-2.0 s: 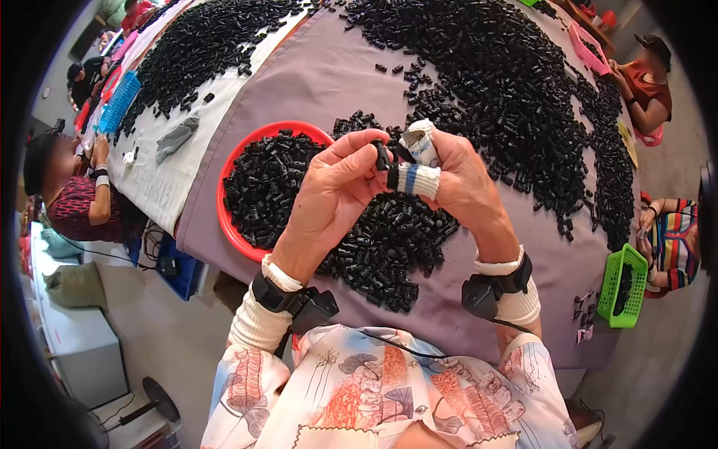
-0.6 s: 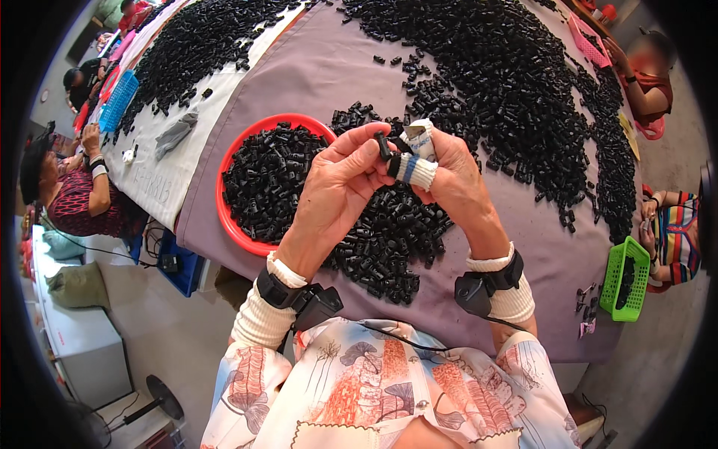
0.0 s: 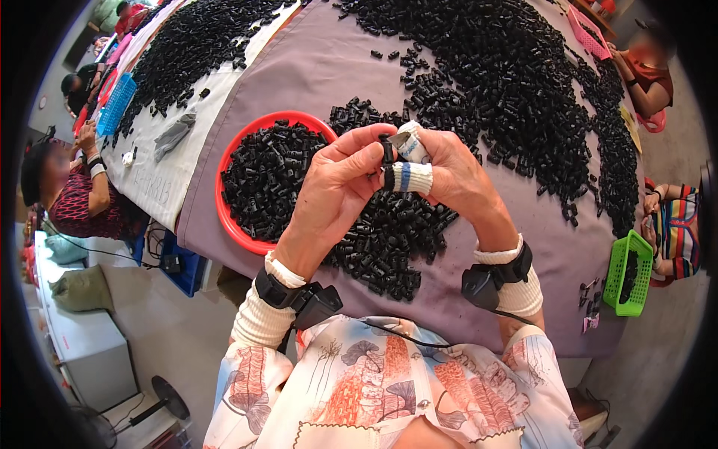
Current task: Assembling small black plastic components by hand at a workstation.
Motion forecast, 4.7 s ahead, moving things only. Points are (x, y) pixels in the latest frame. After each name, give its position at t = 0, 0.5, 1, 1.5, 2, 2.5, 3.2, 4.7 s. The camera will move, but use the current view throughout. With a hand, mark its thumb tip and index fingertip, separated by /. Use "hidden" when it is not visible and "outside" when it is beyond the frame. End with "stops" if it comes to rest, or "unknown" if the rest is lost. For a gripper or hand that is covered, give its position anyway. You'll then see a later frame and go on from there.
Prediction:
small blade with wrapped handle: (407, 144) (406, 149) (408, 147) (407, 150) (405, 151) (404, 155) (408, 150) (420, 154)
small black plastic component: (387, 150) (388, 157) (389, 155) (389, 159) (389, 162) (389, 164) (389, 157) (309, 163)
left hand: (371, 141)/(387, 126) (375, 140)/(393, 131) (376, 137)/(394, 131) (375, 141)/(397, 135) (377, 141)/(395, 134) (379, 147)/(395, 138) (372, 144)/(392, 135) (294, 156)/(309, 145)
right hand: (384, 174)/(400, 166) (386, 178)/(400, 170) (386, 177)/(399, 172) (383, 182)/(403, 172) (382, 178)/(399, 170) (383, 180)/(400, 175) (384, 177)/(404, 179) (403, 173)/(408, 176)

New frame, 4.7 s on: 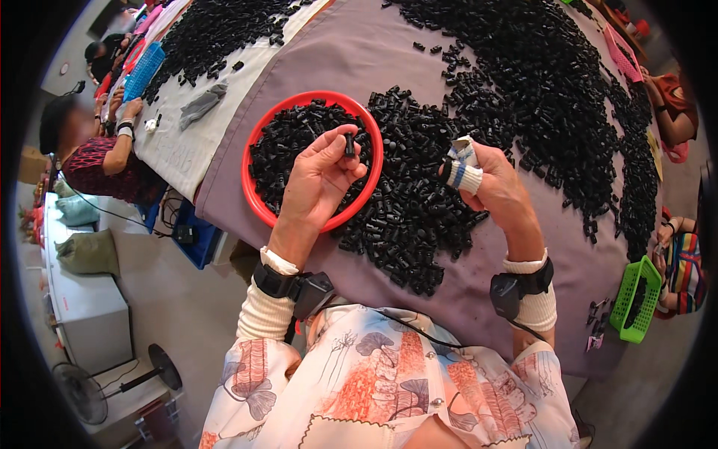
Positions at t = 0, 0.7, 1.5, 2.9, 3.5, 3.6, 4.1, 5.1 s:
small blade with wrapped handle: (462, 150) (446, 152) (455, 151) (444, 153) (442, 155) (443, 152) (445, 150) (451, 154)
small black plastic component: (349, 145) (417, 158) (429, 155) (429, 160) (426, 165) (428, 162) (428, 153) (363, 152)
left hand: (335, 136)/(351, 127) (403, 148)/(421, 136) (414, 152)/(426, 136) (419, 145)/(431, 136) (424, 144)/(434, 134) (424, 142)/(433, 132) (413, 141)/(430, 132) (346, 143)/(362, 133)
right hand: (444, 166)/(448, 171) (414, 181)/(422, 146) (419, 181)/(430, 147) (420, 183)/(439, 175) (419, 179)/(438, 178) (421, 176)/(439, 177) (422, 175)/(441, 177) (438, 170)/(438, 174)

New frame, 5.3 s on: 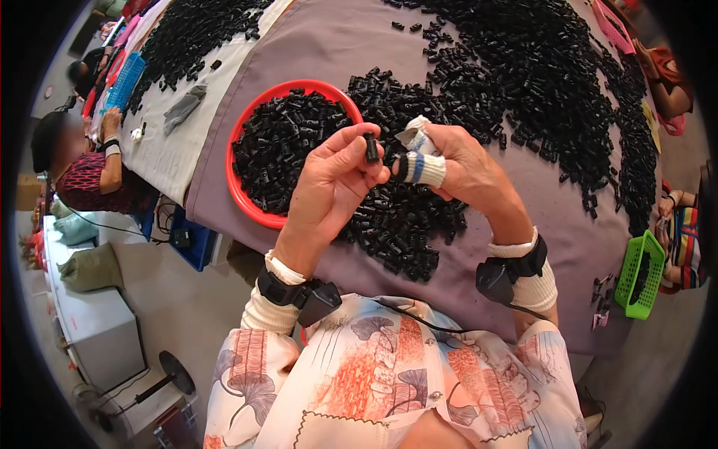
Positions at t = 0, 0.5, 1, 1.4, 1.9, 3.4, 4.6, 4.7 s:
small blade with wrapped handle: (415, 138) (398, 151) (460, 114) (463, 131) (451, 122) (443, 112) (430, 119) (429, 119)
small black plastic component: hidden hidden hidden hidden (414, 146) (403, 111) (401, 124) (402, 124)
left hand: (350, 137)/(371, 125) (372, 138)/(385, 125) (322, 151)/(318, 138) (424, 194)/(426, 182) (410, 156)/(409, 133) (395, 117)/(397, 94) (388, 121)/(401, 99) (387, 121)/(401, 99)
right hand: (397, 165)/(407, 162) (383, 179)/(402, 170) (450, 130)/(446, 138) (453, 146)/(452, 153) (433, 141)/(432, 136) (407, 137)/(413, 115) (404, 153)/(414, 135) (404, 154)/(414, 136)

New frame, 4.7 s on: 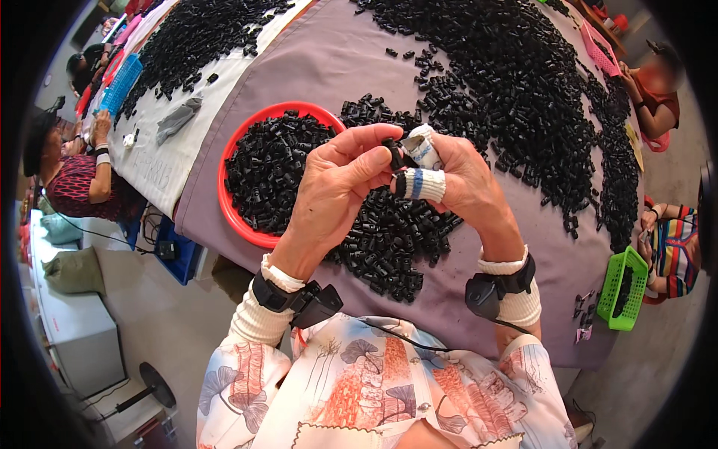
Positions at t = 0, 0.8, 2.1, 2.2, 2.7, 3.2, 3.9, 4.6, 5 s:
small blade with wrapped handle: (420, 149) (411, 153) (408, 155) (406, 156) (411, 157) (422, 162) (390, 157) (408, 159) (447, 158)
small black plastic component: (394, 154) (394, 163) (390, 162) (390, 164) (391, 164) (318, 164) (361, 166) hidden hidden
left hand: (381, 150)/(394, 130) (382, 149)/(399, 135) (377, 144)/(397, 134) (377, 145)/(396, 136) (377, 159)/(389, 146) (305, 156)/(320, 146) (345, 159)/(363, 145) (320, 158)/(326, 146) (286, 178)/(287, 167)
right hand: (395, 182)/(404, 165) (391, 184)/(402, 172) (385, 186)/(403, 181) (382, 189)/(402, 182) (388, 186)/(400, 179) (404, 185)/(407, 177) (367, 192)/(380, 183) (391, 181)/(399, 183) (432, 171)/(440, 180)

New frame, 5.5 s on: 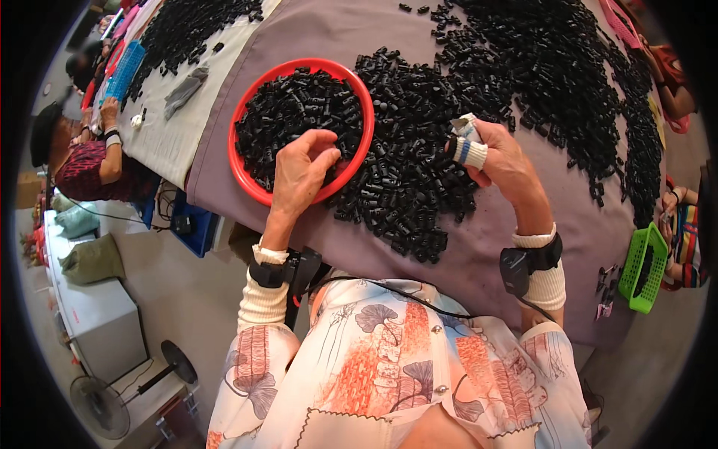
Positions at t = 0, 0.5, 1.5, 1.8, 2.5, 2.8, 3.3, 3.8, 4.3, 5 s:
small blade with wrapped handle: (463, 128) (484, 125) (469, 84) (466, 68) (476, 75) (468, 77) (463, 78) (461, 69) (444, 80) (440, 90)
small black plastic component: hidden hidden (439, 110) (430, 86) (436, 82) (433, 77) (430, 80) (419, 83) (417, 85) (423, 97)
left hand: (336, 155)/(333, 143) (410, 160)/(407, 147) (433, 118)/(433, 106) (412, 76)/(425, 68) (418, 69)/(436, 57) (426, 73)/(439, 59) (423, 74)/(435, 63) (401, 69)/(423, 60) (396, 74)/(415, 59) (411, 82)/(426, 70)
right hand: (452, 140)/(453, 147) (469, 136)/(477, 146) (453, 102)/(452, 100) (443, 82)/(447, 88) (436, 106)/(448, 89) (433, 112)/(446, 91) (431, 110)/(436, 77) (428, 98)/(435, 74) (419, 115)/(440, 104) (418, 122)/(436, 112)

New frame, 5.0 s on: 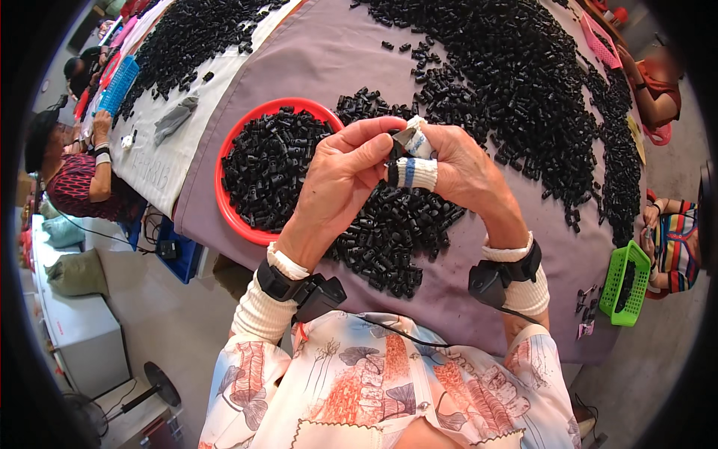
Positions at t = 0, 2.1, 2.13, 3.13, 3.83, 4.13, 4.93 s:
small blade with wrapped handle: (412, 140) (409, 146) (408, 146) (415, 140) (422, 144) (419, 139) (414, 160)
left hand: (384, 134)/(398, 121) (384, 138)/(395, 124) (382, 137)/(393, 123) (368, 145)/(380, 127) (376, 141)/(385, 123) (369, 140)/(380, 124) (371, 146)/(377, 134)
right hand: (389, 173)/(408, 160) (386, 174)/(407, 171) (385, 174)/(407, 172) (385, 171)/(395, 147) (386, 173)/(391, 131) (385, 169)/(399, 145) (392, 188)/(405, 183)

